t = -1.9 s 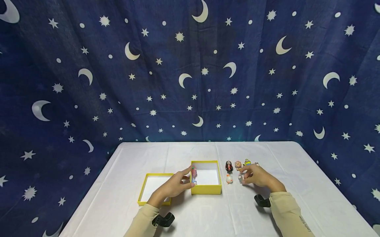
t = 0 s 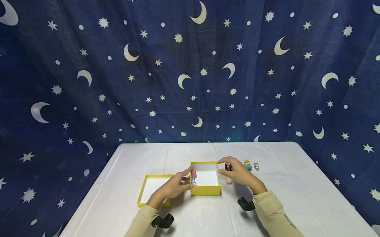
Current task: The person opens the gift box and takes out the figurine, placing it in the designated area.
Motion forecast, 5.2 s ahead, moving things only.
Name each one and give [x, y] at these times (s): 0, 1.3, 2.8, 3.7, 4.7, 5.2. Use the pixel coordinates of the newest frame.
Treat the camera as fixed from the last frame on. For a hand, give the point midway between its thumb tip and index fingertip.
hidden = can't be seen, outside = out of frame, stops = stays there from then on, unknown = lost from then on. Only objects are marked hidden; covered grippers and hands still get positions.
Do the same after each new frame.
small light blue figurine: [195, 183] [195, 183] [195, 183] [194, 182] [196, 175] [198, 167]
right hand: [219, 168] [201, 182] [195, 186] [197, 186] [199, 178] [199, 170]

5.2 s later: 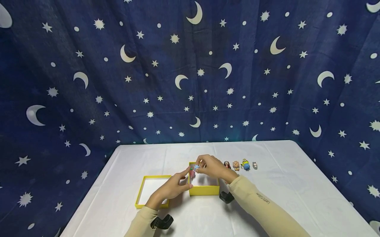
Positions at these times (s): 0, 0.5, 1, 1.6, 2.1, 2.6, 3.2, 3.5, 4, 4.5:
small light blue figurine: [197, 167] [201, 164] [208, 163] [218, 165] [228, 163] [236, 163] [245, 166] [246, 168] [249, 171] [248, 175]
right hand: [197, 170] [200, 166] [208, 165] [218, 166] [228, 164] [238, 163] [246, 166] [247, 168] [249, 172] [248, 176]

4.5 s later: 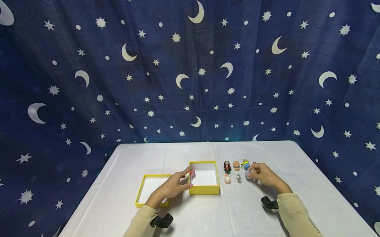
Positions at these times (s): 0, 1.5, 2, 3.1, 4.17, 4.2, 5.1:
right hand: [249, 176] [252, 172] [246, 169] [222, 163] unknown

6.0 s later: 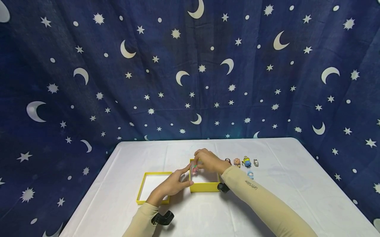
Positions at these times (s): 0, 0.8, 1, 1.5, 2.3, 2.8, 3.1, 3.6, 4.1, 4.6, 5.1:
pink figurine with green base: [195, 169] [201, 158] [202, 156] [209, 154] [219, 154] [229, 155] [235, 156] [241, 161] [250, 164] [257, 168] [261, 173]
right hand: [197, 169] [202, 159] [203, 154] [210, 152] [223, 153] [234, 153] [240, 154] [246, 158] [253, 162] [262, 166] [267, 171]

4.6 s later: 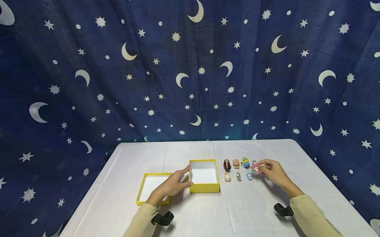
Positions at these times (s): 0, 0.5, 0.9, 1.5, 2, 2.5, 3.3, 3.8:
pink figurine with green base: [256, 169] [260, 174] stops
right hand: [261, 167] [265, 172] [266, 173] [266, 174] [266, 174] [266, 174] [268, 173] [266, 167]

